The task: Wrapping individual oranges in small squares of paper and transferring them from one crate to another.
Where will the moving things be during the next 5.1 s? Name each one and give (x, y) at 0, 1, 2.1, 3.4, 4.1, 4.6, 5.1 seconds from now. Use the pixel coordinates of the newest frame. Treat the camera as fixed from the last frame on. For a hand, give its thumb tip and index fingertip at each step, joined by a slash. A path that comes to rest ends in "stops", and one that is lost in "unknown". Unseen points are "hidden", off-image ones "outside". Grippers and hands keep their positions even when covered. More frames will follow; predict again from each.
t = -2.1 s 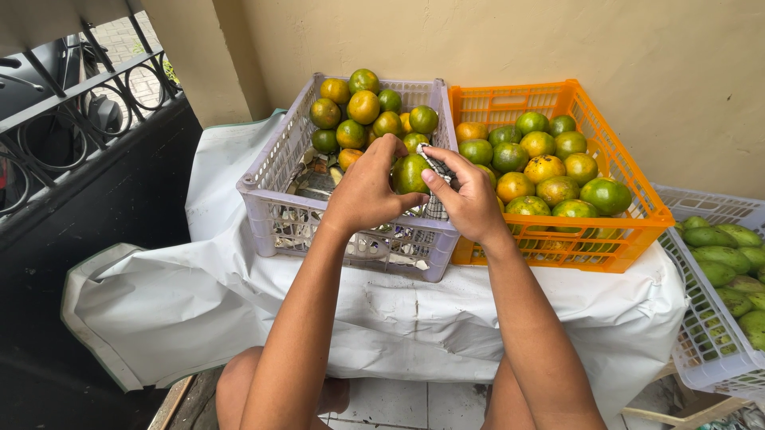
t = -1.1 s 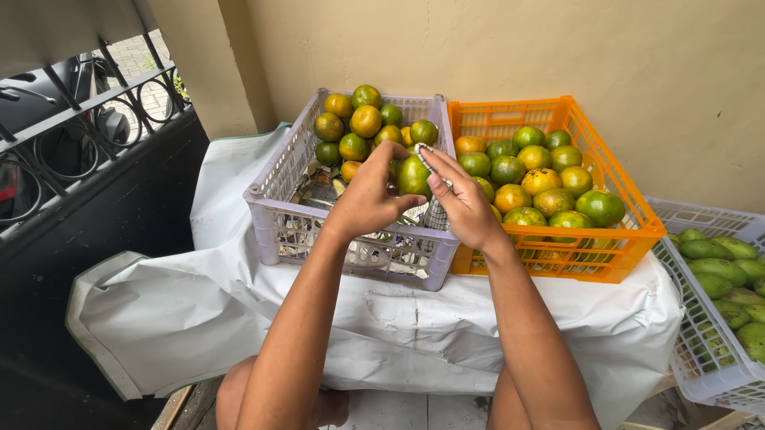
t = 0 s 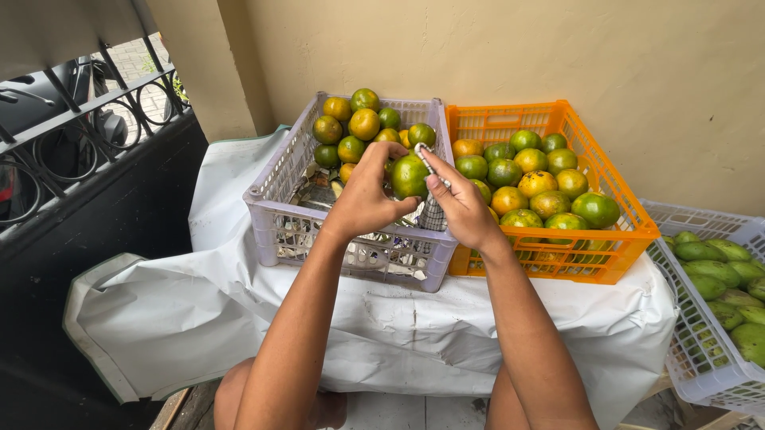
green orange with a yellow patch: (410, 176) (406, 155) (407, 163) (404, 171) (470, 76) (472, 123) (469, 126)
checkered cloth: (432, 177) (430, 178) (431, 184) (428, 186) (492, 106) (493, 140) (494, 145)
left hand: (415, 199)/(403, 152) (419, 175)/(394, 119) (416, 189)/(407, 129) (425, 181)/(403, 157) (420, 166)/(403, 154) (419, 174)/(406, 157) (418, 180)/(405, 162)
right hand: (431, 177)/(419, 150) (427, 189)/(424, 152) (429, 180)/(423, 144) (400, 220)/(409, 149) (465, 97)/(482, 56) (465, 133)/(483, 115) (467, 134)/(483, 117)

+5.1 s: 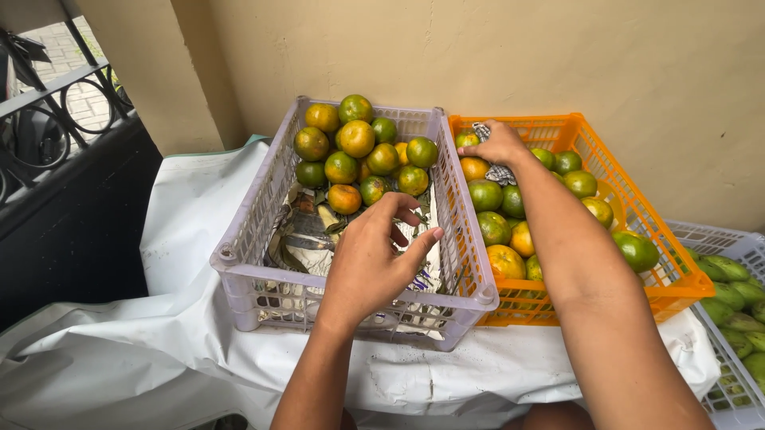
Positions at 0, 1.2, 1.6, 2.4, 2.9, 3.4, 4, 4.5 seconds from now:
checkered cloth: (494, 161) hidden (376, 161) (397, 196) (404, 237) (367, 165) (350, 131) (394, 134)
yellow-green orange: hidden hidden hidden hidden hidden hidden (343, 188) (342, 211)
left hand: (435, 237)/(416, 211) (334, 226)/(331, 197) (335, 225)/(334, 202) (334, 219)/(333, 197) (338, 219)/(333, 201) (344, 210)/(335, 195) (367, 199)/(336, 171) (314, 178)/(337, 192)
right hand: (465, 149)/(481, 129) (320, 183)/(327, 174) (385, 171)/(378, 159) (392, 167)/(393, 149) (389, 231)/(404, 212) (337, 186)/(376, 154) (365, 131)/(369, 94) (398, 175)/(411, 94)

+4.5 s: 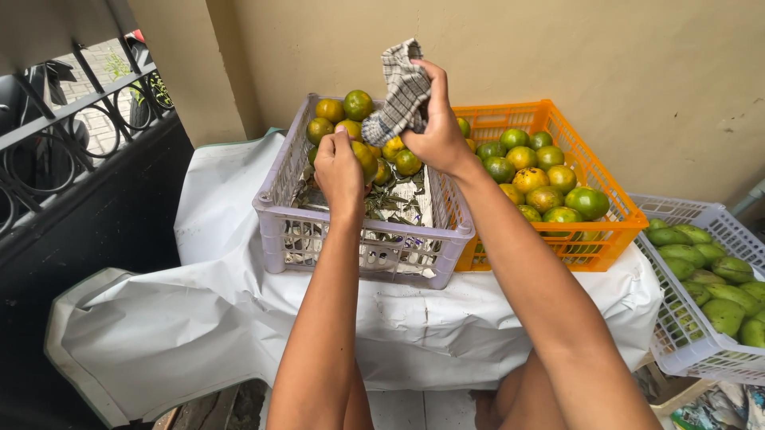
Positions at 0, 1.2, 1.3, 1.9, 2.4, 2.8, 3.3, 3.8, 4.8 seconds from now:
checkered cloth: (400, 93) (429, 160) (434, 163) (438, 155) (379, 135) (394, 130) (390, 127) (387, 130) (396, 139)
yellow-green orange: (360, 160) (393, 164) (397, 168) (392, 169) (385, 147) (380, 130) (372, 142) (379, 149) (377, 149)
left hand: (339, 131)/(355, 147) (408, 152)/(400, 159) (414, 155)/(415, 143) (403, 142)/(403, 158) (393, 157)/(373, 139) (390, 140)/(367, 103) (393, 152)/(364, 122) (392, 160)/(366, 128) (401, 164)/(366, 131)
right hand: (403, 129)/(413, 60) (445, 129)/(441, 127) (443, 126)/(438, 121) (441, 139)/(432, 129) (384, 149)/(367, 134) (408, 110)/(389, 116) (392, 132)/(373, 145) (394, 142)/(379, 120) (406, 141)/(393, 166)

